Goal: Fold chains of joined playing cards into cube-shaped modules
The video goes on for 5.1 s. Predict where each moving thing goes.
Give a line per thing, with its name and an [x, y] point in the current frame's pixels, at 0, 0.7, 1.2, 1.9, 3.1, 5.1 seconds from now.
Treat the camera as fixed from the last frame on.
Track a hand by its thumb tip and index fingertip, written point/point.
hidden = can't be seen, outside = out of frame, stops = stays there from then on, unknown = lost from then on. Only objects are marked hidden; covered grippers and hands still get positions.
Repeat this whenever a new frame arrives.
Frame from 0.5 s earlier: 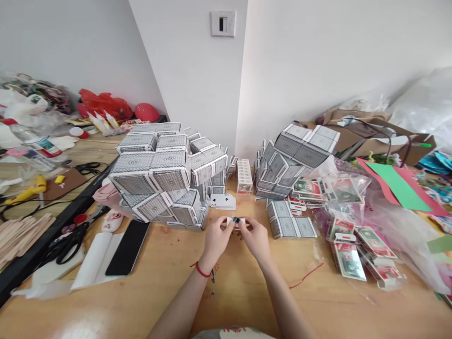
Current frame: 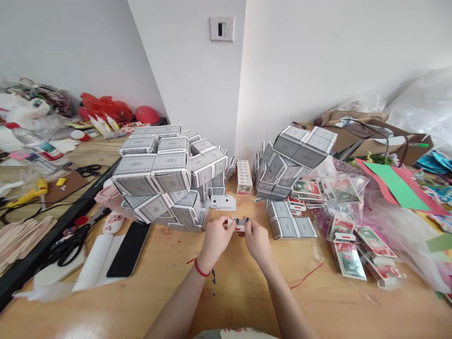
playing card box: [238, 225] [236, 229] [232, 232] [241, 215] [242, 210] [331, 180]
colorful joker card: hidden hidden hidden hidden [237, 236] [233, 260]
left hand: [234, 222]/[235, 222] [227, 226]/[228, 224] [226, 226]/[230, 224] [231, 219]/[234, 208] [238, 227]/[238, 220] [219, 254]/[223, 246]
right hand: [245, 220]/[240, 228] [246, 227]/[245, 223] [244, 235]/[242, 227] [249, 220]/[247, 204] [254, 213]/[249, 204] [336, 188]/[353, 183]

